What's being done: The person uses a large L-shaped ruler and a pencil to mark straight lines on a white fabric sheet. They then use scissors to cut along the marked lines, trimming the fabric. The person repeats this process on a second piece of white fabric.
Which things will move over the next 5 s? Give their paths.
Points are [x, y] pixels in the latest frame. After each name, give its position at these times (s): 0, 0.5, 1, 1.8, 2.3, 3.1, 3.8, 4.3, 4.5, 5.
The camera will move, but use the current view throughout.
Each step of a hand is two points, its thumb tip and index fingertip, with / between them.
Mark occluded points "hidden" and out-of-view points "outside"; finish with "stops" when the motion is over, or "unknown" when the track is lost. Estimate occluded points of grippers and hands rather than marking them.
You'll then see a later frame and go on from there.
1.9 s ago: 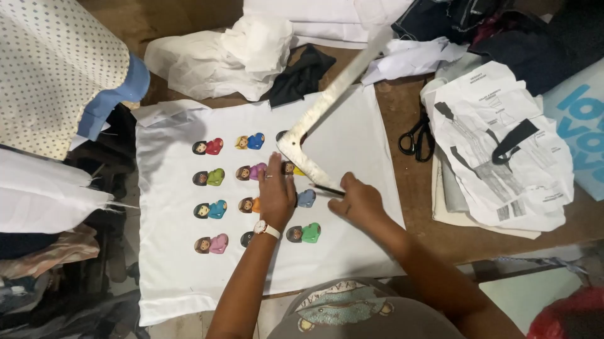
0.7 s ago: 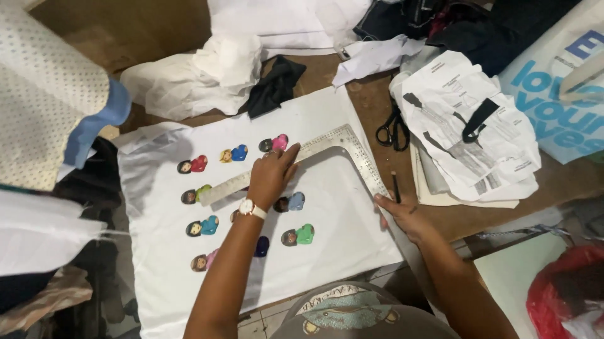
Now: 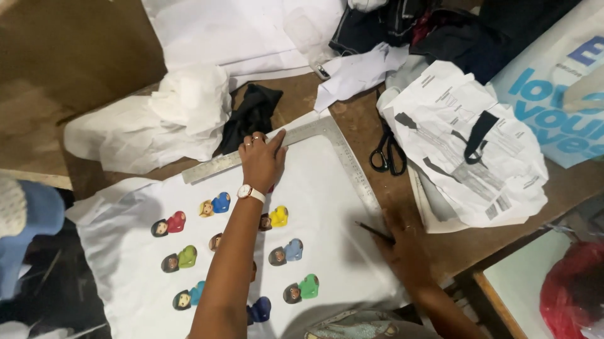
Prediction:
L-shaped metal ruler: [361, 181] [357, 176] [357, 177] [354, 173] [355, 174] [353, 171] [355, 175] [354, 173] [354, 171] [363, 181]
black pencil: [376, 233] [377, 227] [359, 176] [331, 98] [327, 93] [314, 95] [306, 91] [307, 90] [324, 89] hidden
right hand: [372, 233]/[386, 201] [372, 230]/[380, 207] [376, 153]/[365, 136] [312, 107]/[311, 113] [312, 104]/[311, 109] [305, 109]/[310, 116] [302, 108]/[305, 113] [303, 107]/[304, 112] [306, 95]/[307, 105] [417, 276]/[435, 287]

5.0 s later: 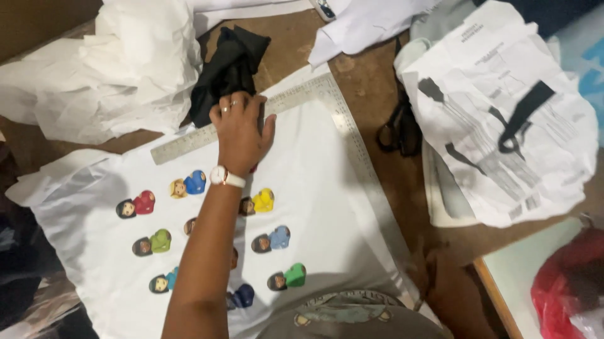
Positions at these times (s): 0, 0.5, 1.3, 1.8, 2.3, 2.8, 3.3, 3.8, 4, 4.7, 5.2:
L-shaped metal ruler: [362, 162] [380, 182] [413, 326] [416, 324] [417, 324] [418, 325] [415, 322] outside outside outside [417, 318]
black pencil: hidden hidden outside outside outside outside outside [512, 330] [422, 264] [390, 244] [446, 327]
left hand: [272, 118]/[264, 99] [280, 122]/[267, 96] [339, 302]/[337, 284] [341, 299]/[338, 280] stops
right hand: [411, 266]/[429, 277] [415, 302]/[436, 303] outside outside outside outside outside [482, 303]/[462, 288] [394, 266]/[381, 269] [371, 252]/[368, 256] [453, 338]/[454, 336]

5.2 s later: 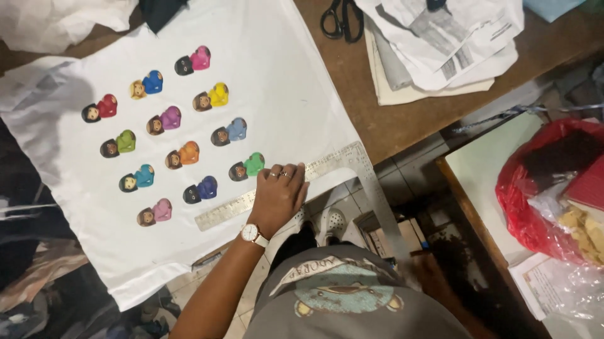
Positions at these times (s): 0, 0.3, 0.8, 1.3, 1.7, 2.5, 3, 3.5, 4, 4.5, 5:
L-shaped metal ruler: [382, 209] [373, 186] [294, 91] [286, 76] [285, 76] [285, 77] [287, 79] [286, 78] [292, 88] [292, 86] [289, 80]
black pencil: [412, 217] [442, 258] [383, 217] [374, 207] [373, 209] [369, 208] [367, 207] [365, 203] [302, 24] outside outside
left hand: [307, 184]/[304, 167] [290, 160]/[279, 156] [191, 30]/[184, 16] [186, 16]/outside [187, 16]/outside [267, 52]/[248, 21] [266, 51]/[249, 21] [265, 53]/[255, 24] [283, 84]/[260, 24] [288, 86]/[266, 38] [285, 90]/[263, 37]
right hand: [421, 232]/[425, 235] [404, 254]/[419, 273] [362, 209]/[376, 215] [352, 197]/[365, 203] [351, 198]/[365, 203] [348, 195]/[362, 202] [350, 193]/[361, 199] [347, 193]/[359, 200] [289, 20]/[291, 12] outside outside

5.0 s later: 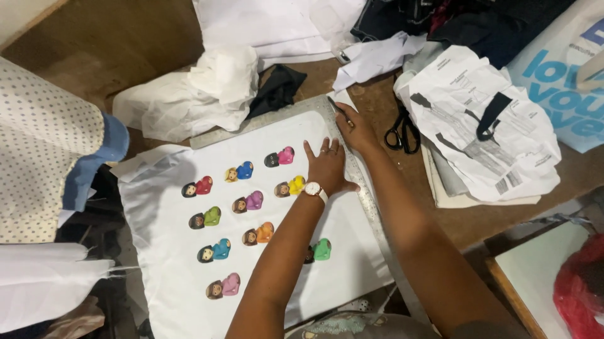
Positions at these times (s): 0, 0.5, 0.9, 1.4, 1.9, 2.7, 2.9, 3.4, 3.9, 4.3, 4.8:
L-shaped metal ruler: [361, 183] [358, 184] [357, 188] [357, 185] [358, 188] [358, 183] [360, 188] [407, 85] [444, 91] [452, 103] [452, 103]
black pencil: [341, 112] [374, 185] [414, 268] [429, 282] [359, 161] [410, 243] [427, 269] [502, 190] [517, 184] [450, 143] [380, 100]
left hand: [357, 190]/[341, 148] [355, 189]/[340, 146] [353, 186]/[343, 157] [354, 186]/[344, 155] [354, 190]/[344, 157] [358, 187]/[343, 152] [356, 185]/[342, 154] [285, 181]/[269, 158] [282, 185]/[265, 163] [290, 185]/[268, 168] [300, 182]/[278, 165]
right hand: [337, 114]/[336, 104] [373, 186]/[367, 176] [413, 271]/[403, 256] [423, 288]/[421, 283] [350, 157]/[357, 161] [388, 236]/[400, 235] [385, 292]/[409, 284] [461, 213]/[475, 196] [482, 185]/[521, 166] [365, 136]/[360, 134] [384, 128]/[400, 101]

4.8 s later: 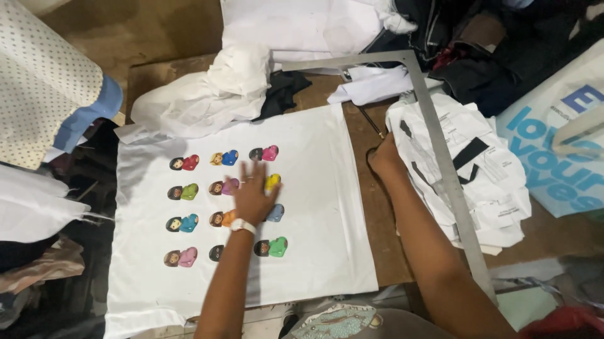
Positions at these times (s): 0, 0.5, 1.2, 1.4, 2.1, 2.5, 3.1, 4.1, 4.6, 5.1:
black scissors: [375, 158] [353, 186] [351, 201] [374, 283] [372, 319] [366, 310] [365, 304] [362, 289] [363, 285] [361, 282]
left hand: [281, 183]/[265, 162] [299, 179]/[284, 158] [301, 204]/[285, 180] [305, 207]/[301, 184] [344, 260]/[343, 223] [344, 264]/[342, 222] stops
right hand: [374, 151]/[395, 129] [347, 200]/[352, 175] [343, 211]/[352, 201] [387, 296]/[372, 309] outside/[362, 328] [361, 329]/[361, 328] [357, 317]/[356, 316] [357, 302]/[365, 289] [356, 295]/[361, 301] [349, 296]/[359, 298]

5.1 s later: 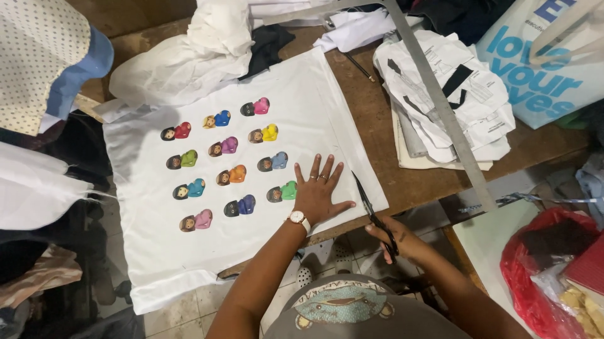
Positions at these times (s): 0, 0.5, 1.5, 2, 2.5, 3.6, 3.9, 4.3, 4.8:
black scissors: [372, 215] [368, 207] [358, 185] [354, 173] [349, 164] [342, 147] [340, 142] [336, 130] [333, 121]
left hand: [355, 203]/[342, 165] [355, 203]/[342, 164] [354, 204]/[341, 164] [363, 223]/[353, 184] [363, 223]/[357, 184] [323, 165]/[324, 156] [306, 142]/[285, 121] stops
right hand: [364, 227]/[371, 232] [360, 217]/[366, 222] [351, 194]/[358, 201] [345, 176]/[354, 192] [339, 163]/[347, 179] [333, 146]/[341, 166] [328, 143]/[338, 158] [324, 126]/[334, 147] [319, 117]/[332, 143]

